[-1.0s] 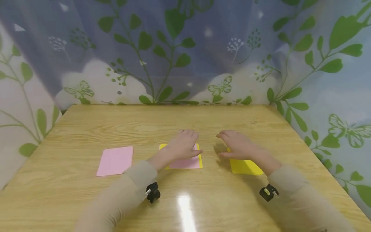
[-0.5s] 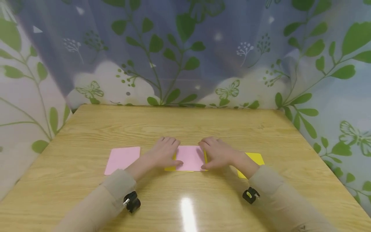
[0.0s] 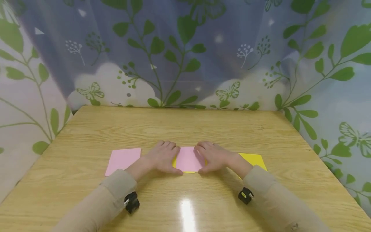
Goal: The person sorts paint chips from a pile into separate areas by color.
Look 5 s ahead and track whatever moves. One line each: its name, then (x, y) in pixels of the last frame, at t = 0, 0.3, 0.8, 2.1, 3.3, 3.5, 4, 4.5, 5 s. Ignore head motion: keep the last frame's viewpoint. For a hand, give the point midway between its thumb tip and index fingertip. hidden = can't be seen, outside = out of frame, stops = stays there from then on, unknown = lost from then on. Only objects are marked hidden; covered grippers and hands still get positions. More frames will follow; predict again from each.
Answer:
pink paint chip: (189, 159) (188, 159) (186, 159) (173, 155) (127, 157) (123, 158) (121, 162) (123, 161) (125, 161)
left hand: (182, 158) (182, 158) (184, 159) (170, 154) (127, 158) (123, 160) (122, 160) (127, 156) (154, 150)
right hand: (196, 157) (195, 157) (193, 157) (180, 156) (138, 157) (134, 160) (130, 160) (141, 152) (175, 146)

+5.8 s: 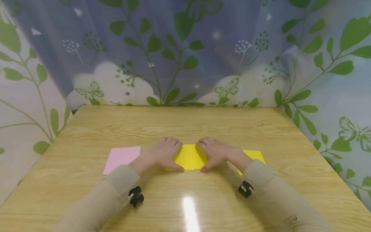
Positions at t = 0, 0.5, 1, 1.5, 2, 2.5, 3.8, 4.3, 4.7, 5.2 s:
yellow paint chip: (194, 157) (194, 156) (195, 156) (194, 155) (195, 154) (194, 155) (195, 151) (219, 151) (243, 157) (253, 162)
left hand: (183, 155) (186, 156) (187, 156) (186, 155) (187, 154) (187, 155) (189, 153) (211, 152) (234, 156) (243, 159)
right hand: (198, 154) (197, 153) (196, 153) (196, 153) (196, 153) (196, 153) (200, 151) (223, 152) (241, 154) (251, 159)

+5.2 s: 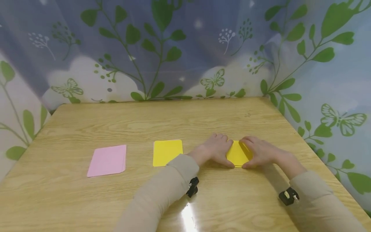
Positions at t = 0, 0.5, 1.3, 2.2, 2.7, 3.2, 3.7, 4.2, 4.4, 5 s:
yellow paint chip: (239, 154) (230, 155) stops
yellow paint chip: (168, 152) (168, 152) (168, 152) (159, 155) (160, 154) (159, 153) (160, 153) stops
left hand: (231, 152) (217, 146) (163, 145) (162, 151) (165, 151) stops
right hand: (238, 151) (230, 140) (184, 142) (174, 151) (174, 150) (174, 150) (174, 150) stops

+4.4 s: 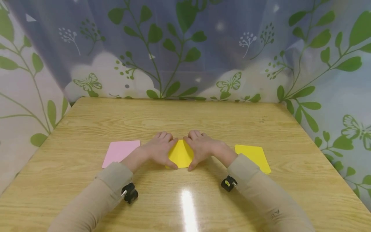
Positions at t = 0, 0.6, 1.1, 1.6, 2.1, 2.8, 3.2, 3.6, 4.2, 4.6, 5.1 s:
yellow paint chip: (181, 154) (181, 154) (182, 154) (182, 155) (182, 155) (188, 150) (210, 147) (240, 152) (256, 158) stops
left hand: (178, 151) (179, 151) (179, 151) (179, 152) (179, 151) (183, 149) (202, 148) (230, 151) (245, 157) (243, 154) (210, 142)
right hand: (186, 151) (186, 152) (187, 152) (188, 153) (188, 153) (195, 148) (213, 146) (238, 148) (251, 153) (249, 150) (229, 137)

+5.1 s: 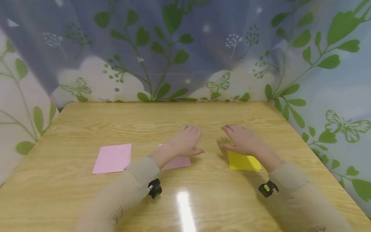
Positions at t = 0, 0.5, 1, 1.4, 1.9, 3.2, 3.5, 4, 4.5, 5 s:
pink paint chip: (176, 160) (176, 160) (168, 155) (167, 155) (166, 154) (166, 153) (164, 148) (149, 147) (120, 153) (106, 155)
left hand: (201, 142) (170, 150) (171, 154) (171, 154) (172, 153) (170, 152) (168, 150) (153, 148) (127, 154) (111, 153)
right hand: (220, 136) (190, 145) (182, 152) (181, 153) (182, 153) (180, 151) (178, 147) (166, 148) (140, 154) (124, 155)

